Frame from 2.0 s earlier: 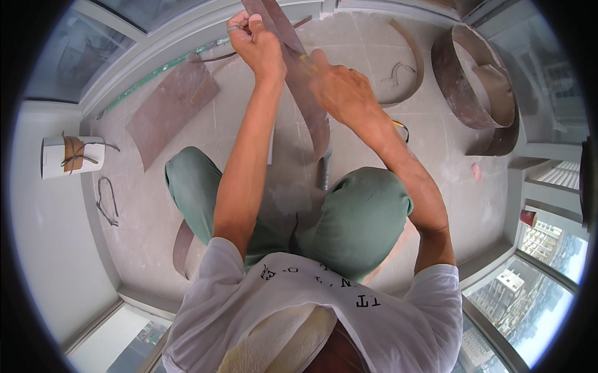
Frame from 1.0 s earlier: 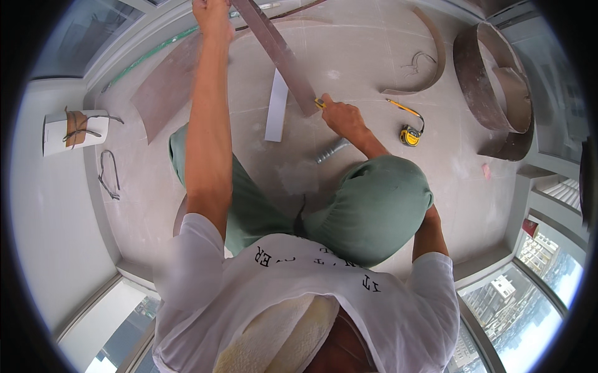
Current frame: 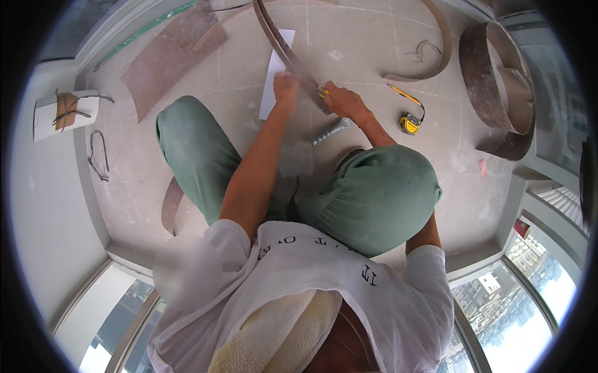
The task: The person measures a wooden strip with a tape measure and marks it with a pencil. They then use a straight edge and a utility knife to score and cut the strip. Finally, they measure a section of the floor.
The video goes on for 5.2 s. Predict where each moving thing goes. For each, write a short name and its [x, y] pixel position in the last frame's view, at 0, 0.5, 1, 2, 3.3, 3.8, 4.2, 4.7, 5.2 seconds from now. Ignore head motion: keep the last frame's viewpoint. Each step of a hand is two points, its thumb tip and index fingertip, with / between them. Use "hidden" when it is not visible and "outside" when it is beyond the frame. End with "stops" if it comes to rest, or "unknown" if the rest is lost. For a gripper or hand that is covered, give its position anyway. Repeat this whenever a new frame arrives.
long brown veneer strip: [285, 47] [293, 47] [297, 52] [305, 36] outside stops
thin veneer strip with tan back: hidden hidden [265, 31] [295, 33] [283, 10] stops
yellow utility knife: [324, 92] [326, 93] [327, 129] [377, 115] stops
yellow and black tape measure: [408, 123] [408, 123] [408, 123] [408, 123] [408, 123] [408, 123] [411, 121] [478, 90] hidden
short curved brown veneer strip: [170, 205] [170, 205] [170, 205] [170, 205] [170, 198] [217, 116] [203, 96] [203, 96] hidden
left hand: [297, 76]/[291, 75] [297, 74]/[293, 70] [290, 63]/[284, 61] [320, 64]/[307, 55] [173, 200]/[170, 199] [167, 141]/[175, 129] [177, 103]/[180, 88] [427, 69]/[405, 66] unknown
right hand: [325, 95]/[329, 91] [330, 98]/[333, 92] [332, 130]/[333, 124] [323, 89]/[334, 72] [319, 84]/[318, 65] [382, 111]/[387, 97] [399, 133]/[416, 119] [443, 135]/[452, 79] unknown

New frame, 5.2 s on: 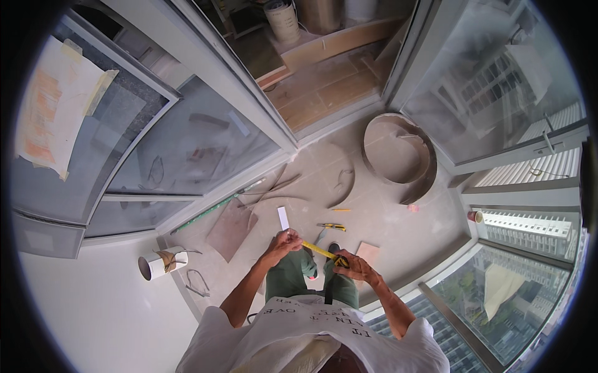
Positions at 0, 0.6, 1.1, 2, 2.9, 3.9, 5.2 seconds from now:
yellow and black tape measure: [341, 261] [353, 147] [305, 66] [286, 74] [300, 59] [302, 61] [347, 76]
left hand: [302, 240]/[299, 239] [295, 130]/[295, 124] [277, 196]/[273, 202] [383, 161]/[385, 174] [371, 154]/[372, 167] [388, 158]/[390, 171] [342, 201]/[338, 209]
right hand: [334, 270]/[336, 255] [352, 146]/[351, 150] [301, 71]/[302, 73] [281, 80]/[284, 82] [298, 66]/[296, 66] [300, 68]/[298, 69] [339, 84]/[342, 84]

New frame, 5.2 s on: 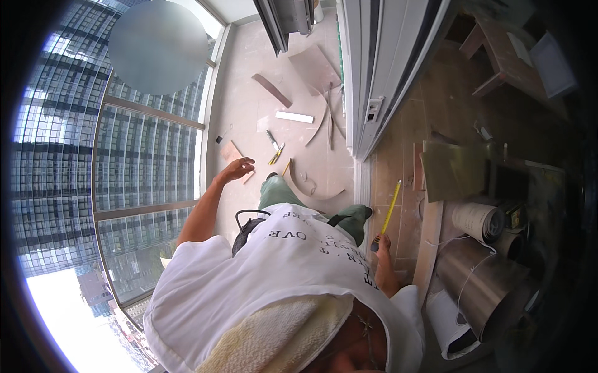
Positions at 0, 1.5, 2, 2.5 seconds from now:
yellow and black tape measure: [377, 243] [265, 155] [238, 145] hidden
left hand: [253, 168]/[254, 163] [203, 87]/[207, 87] [216, 75]/[221, 76] [259, 79]/[266, 81]
right hand: [379, 232]/[377, 234] [268, 145]/[267, 146] [244, 136]/[245, 138] [202, 157]/[201, 155]

